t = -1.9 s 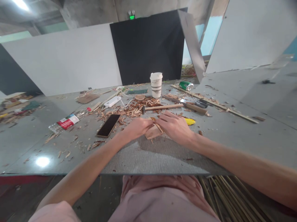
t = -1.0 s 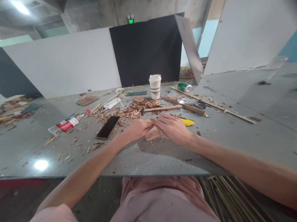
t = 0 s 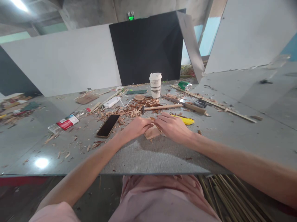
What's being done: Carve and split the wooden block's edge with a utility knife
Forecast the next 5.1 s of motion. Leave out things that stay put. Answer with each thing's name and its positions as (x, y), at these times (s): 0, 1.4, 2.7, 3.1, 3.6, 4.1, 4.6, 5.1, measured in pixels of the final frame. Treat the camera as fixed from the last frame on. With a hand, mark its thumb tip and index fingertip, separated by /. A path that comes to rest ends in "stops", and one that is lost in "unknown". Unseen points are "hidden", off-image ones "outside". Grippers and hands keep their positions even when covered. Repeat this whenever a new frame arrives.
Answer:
left hand: (152, 125)/(155, 126) (152, 119)/(154, 120) (153, 123)/(151, 127) (154, 125)/(150, 127) (150, 121)/(148, 126) (140, 115)/(140, 119) (140, 114)/(139, 118) (146, 119)/(145, 122)
right hand: (158, 126)/(156, 126) (159, 121)/(158, 123) (158, 124)/(159, 127) (157, 124)/(159, 128) (156, 120)/(155, 120) (155, 120)/(153, 128) (152, 123)/(152, 117) (149, 130)/(149, 108)

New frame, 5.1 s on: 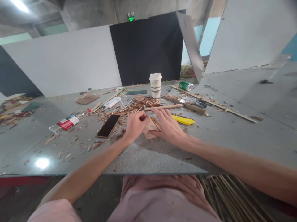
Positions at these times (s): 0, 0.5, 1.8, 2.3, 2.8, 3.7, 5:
right hand: (149, 131)/(149, 109) (149, 132)/(148, 113) (156, 123)/(153, 121) (153, 130)/(154, 128) (151, 131)/(155, 128) (150, 131)/(154, 128) (150, 131)/(151, 127)

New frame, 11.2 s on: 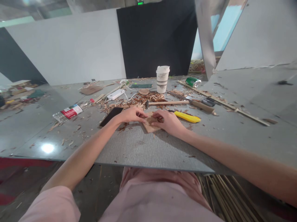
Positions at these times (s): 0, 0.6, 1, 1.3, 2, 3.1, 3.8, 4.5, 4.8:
right hand: (152, 123)/(153, 119) (152, 124)/(152, 118) (152, 124)/(152, 118) (152, 123)/(151, 118) (152, 124)/(151, 118) (160, 117)/(152, 117) stops

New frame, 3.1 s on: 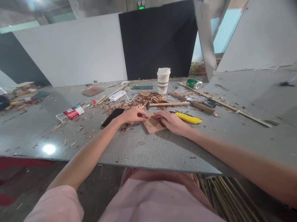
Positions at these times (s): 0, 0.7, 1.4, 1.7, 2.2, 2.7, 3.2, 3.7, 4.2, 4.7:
left hand: (146, 120)/(149, 119) (146, 120)/(148, 119) (146, 122)/(148, 119) (146, 119)/(149, 119) (145, 116)/(147, 117) (144, 116)/(142, 119) (145, 116)/(142, 119) (144, 113)/(156, 107) (146, 123)/(165, 109) (149, 125)/(165, 111)
right hand: (162, 118)/(153, 118) (162, 120)/(153, 118) (162, 120)/(153, 118) (161, 121)/(153, 119) (162, 121)/(156, 124) (160, 120)/(158, 120) (164, 122)/(158, 118) (166, 114)/(162, 108) (165, 115)/(161, 112) (164, 116)/(161, 113)

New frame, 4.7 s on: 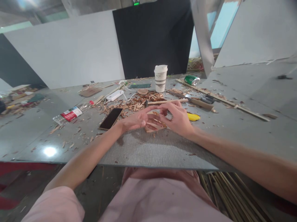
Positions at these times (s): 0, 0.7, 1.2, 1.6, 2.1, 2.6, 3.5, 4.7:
left hand: (147, 124)/(162, 109) (139, 114)/(151, 102) (142, 116)/(152, 103) (149, 126)/(161, 109) (149, 126)/(164, 110) (150, 125)/(163, 108) (149, 115)/(151, 105) (154, 126)/(153, 115)
right hand: (162, 114)/(158, 111) (163, 113)/(159, 109) (162, 114)/(158, 110) (150, 134)/(151, 107) (150, 133)/(146, 112) (150, 132)/(146, 112) (155, 120)/(158, 97) (165, 110)/(157, 103)

